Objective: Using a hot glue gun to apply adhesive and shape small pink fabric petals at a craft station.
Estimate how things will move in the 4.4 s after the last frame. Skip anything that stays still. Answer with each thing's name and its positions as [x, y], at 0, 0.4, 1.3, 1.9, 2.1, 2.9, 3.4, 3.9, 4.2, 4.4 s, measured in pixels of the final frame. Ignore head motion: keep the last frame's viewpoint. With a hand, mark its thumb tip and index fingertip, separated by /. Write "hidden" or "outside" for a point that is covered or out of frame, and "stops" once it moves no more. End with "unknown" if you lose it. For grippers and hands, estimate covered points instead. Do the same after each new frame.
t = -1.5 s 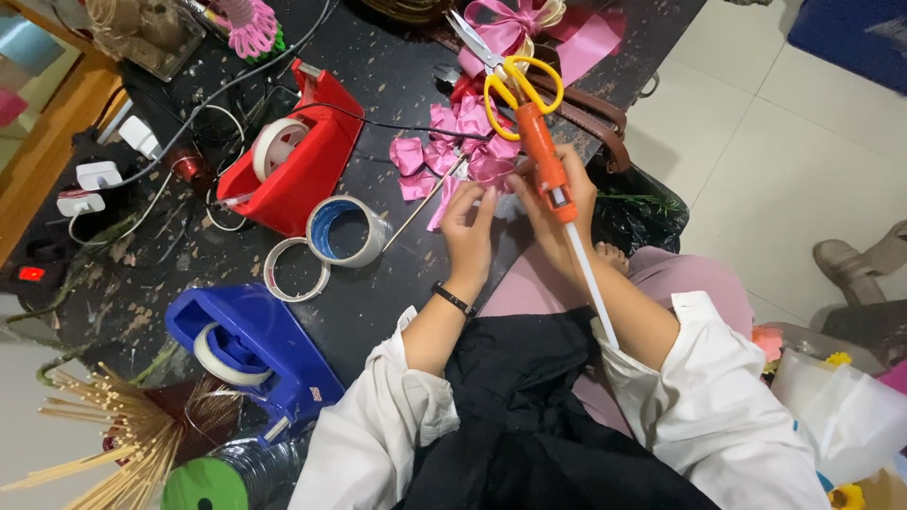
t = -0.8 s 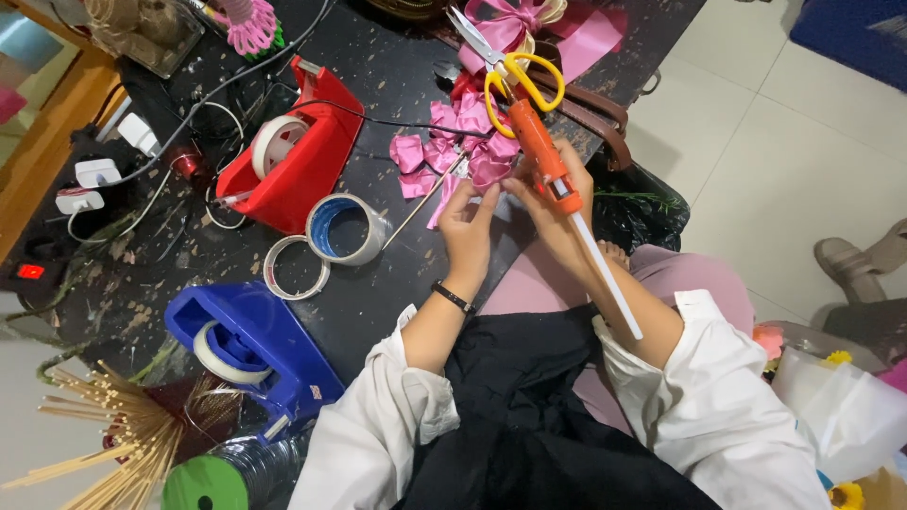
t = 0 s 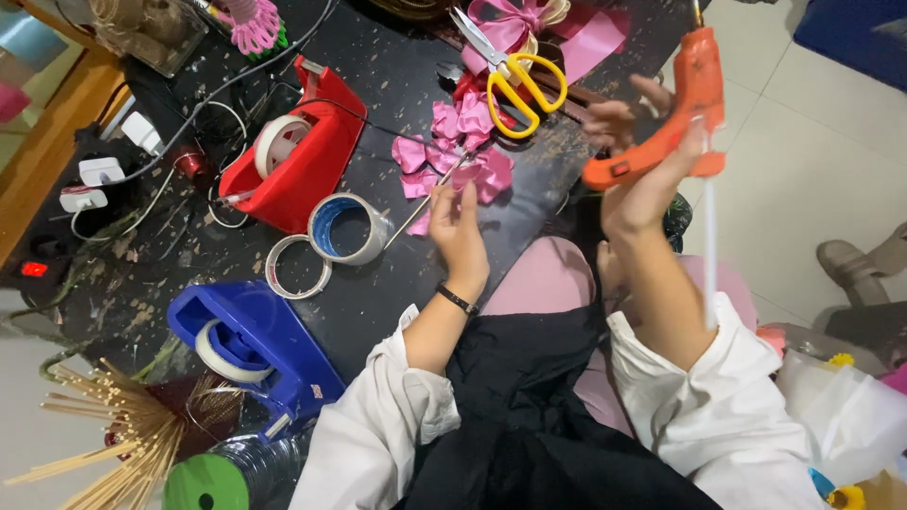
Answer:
orange hot glue gun: [689, 113] [792, 93] [789, 88] [741, 92] [685, 109] [536, 186] [545, 176] [563, 160] [633, 170] [702, 161]
pink fabric petal: [421, 221] [421, 221] [421, 221] [421, 221] [443, 214] [474, 198] [474, 217] [458, 212] stops
left hand: [470, 186]/[474, 197] [450, 198]/[433, 181] [431, 131]/[396, 100] [438, 227]/[434, 210] [427, 219]/[427, 215] [474, 223]/[470, 204] [458, 220]/[459, 226] [469, 221]/[454, 201] [473, 221]/[450, 192] [466, 220]/[449, 191]
right hand: [698, 126]/[630, 86] [767, 97]/[743, 44] [744, 112]/[721, 90] [712, 121]/[684, 116] [641, 161]/[614, 141] [462, 216]/[480, 199] [472, 199]/[494, 192] [519, 167]/[514, 179] [595, 162]/[564, 160] [683, 200]/[613, 155]

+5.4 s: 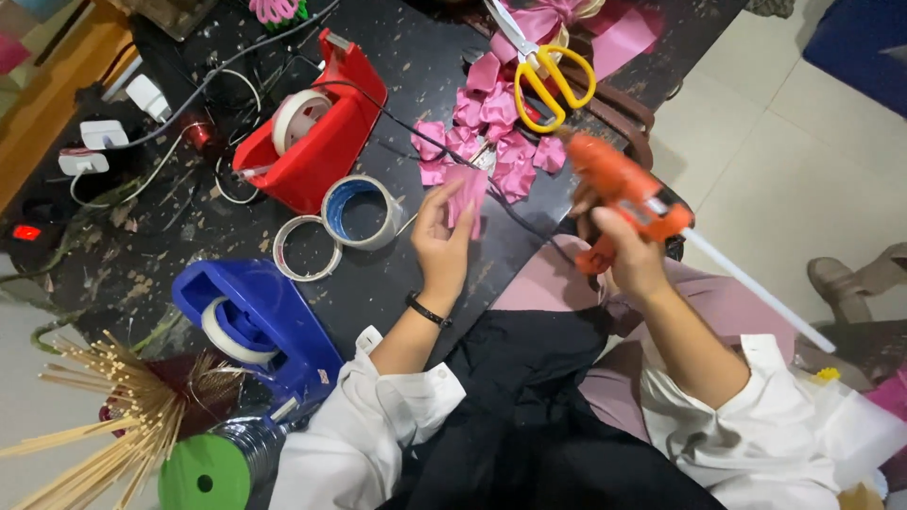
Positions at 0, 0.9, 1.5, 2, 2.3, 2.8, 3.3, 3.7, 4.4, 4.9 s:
orange hot glue gun: [624, 188] [541, 216] [556, 207] [573, 192] [569, 192] [545, 211] [538, 216] [531, 215] [543, 190] [548, 188]
pink fabric petal: [466, 197] [474, 203] [476, 200] [516, 226] [513, 228] [503, 229] [502, 229] [499, 238] [501, 226] [516, 227]
left hand: [473, 205]/[459, 180] [487, 211]/[463, 196] [484, 210]/[462, 196] [522, 234]/[514, 213] [523, 238]/[514, 213] [520, 238]/[510, 210] [518, 235]/[494, 207] [510, 229]/[491, 205] [507, 222]/[490, 202] [518, 226]/[510, 203]
right hand: [590, 205]/[584, 195] [529, 231]/[540, 237] [539, 221]/[553, 223] [534, 212]/[550, 206] [528, 214]/[548, 211] [521, 222]/[541, 218] [523, 222]/[541, 219] [520, 224]/[539, 221] [514, 220]/[531, 206] [520, 217]/[532, 203]

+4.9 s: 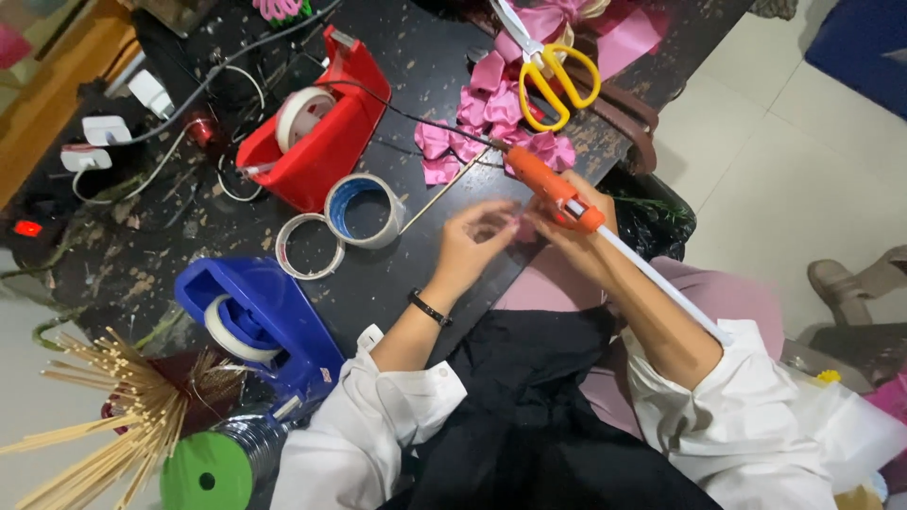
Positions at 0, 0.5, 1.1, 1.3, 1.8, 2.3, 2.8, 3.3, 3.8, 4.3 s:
orange hot glue gun: [553, 187] [559, 181] [567, 181] [575, 176] [587, 170] [590, 169] [579, 177] [569, 200] [573, 185] [578, 183]
pink fabric petal: [520, 225] [523, 225] [515, 212] [520, 213] [527, 220] [529, 219] [523, 209] [472, 182] [514, 207] [522, 202]
left hand: [522, 225]/[514, 202] [516, 220]/[500, 211] [505, 213]/[487, 206] [518, 222]/[497, 197] [524, 227]/[495, 208] [528, 232]/[542, 220] [515, 221]/[513, 191] [479, 202]/[460, 175] [522, 224]/[512, 195] [519, 223]/[519, 196]
right hand: [525, 216]/[537, 202] [532, 210]/[546, 199] [518, 215]/[537, 200] [526, 202]/[544, 192] [525, 198]/[543, 189] [527, 197]/[546, 191] [525, 206]/[548, 195] [553, 214]/[566, 218] [528, 212]/[548, 191] [525, 207]/[550, 200]

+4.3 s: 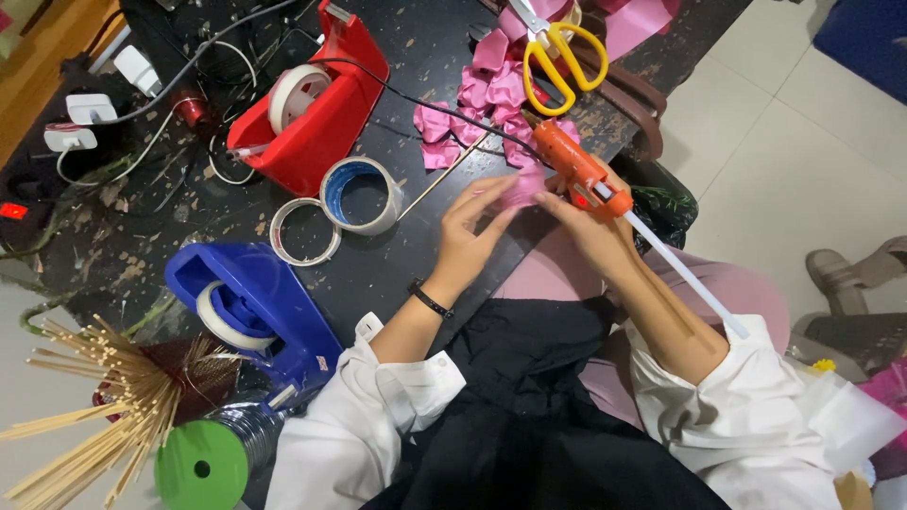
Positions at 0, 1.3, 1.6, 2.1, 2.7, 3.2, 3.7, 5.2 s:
orange hot glue gun: [581, 169] [549, 203] [550, 203] [555, 199] [568, 208] [566, 204] [550, 203] [564, 172]
pink fabric petal: [523, 188] [470, 173] [469, 172] [466, 171] [514, 207] [517, 209] [519, 216] [510, 205]
left hand: [519, 210]/[520, 182] [481, 191]/[457, 162] [480, 190]/[455, 162] [476, 189]/[452, 160] [517, 221]/[508, 183] [523, 227]/[518, 189] [531, 229]/[527, 199] [525, 214]/[518, 189]
right hand: [526, 193]/[552, 186] [531, 215]/[554, 220] [533, 216]/[553, 218] [535, 213]/[558, 212] [541, 221]/[560, 215] [539, 216]/[561, 211] [538, 209]/[558, 207] [515, 195]/[540, 183]

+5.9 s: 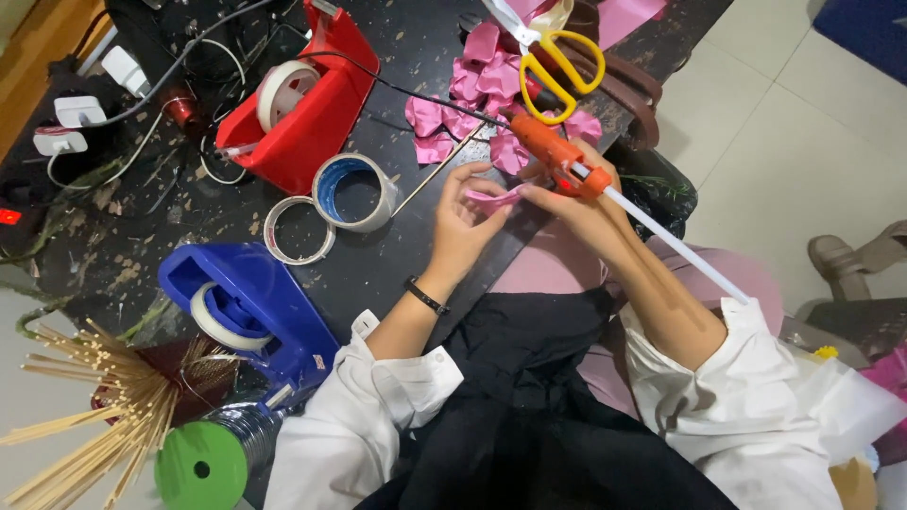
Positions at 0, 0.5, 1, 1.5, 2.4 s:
orange hot glue gun: [558, 156] [576, 148] [568, 153] [562, 160] [591, 143]
pink fabric petal: [495, 197] [508, 185] [511, 191] [520, 202] [523, 186]
left hand: [514, 208]/[486, 165] [506, 200]/[468, 182] [510, 201]/[502, 180] [516, 220]/[520, 210] [511, 203]/[513, 190]
right hand: [509, 195]/[530, 171] [517, 174]/[533, 165] [517, 184]/[538, 167] [508, 205]/[532, 176] [525, 174]/[545, 164]

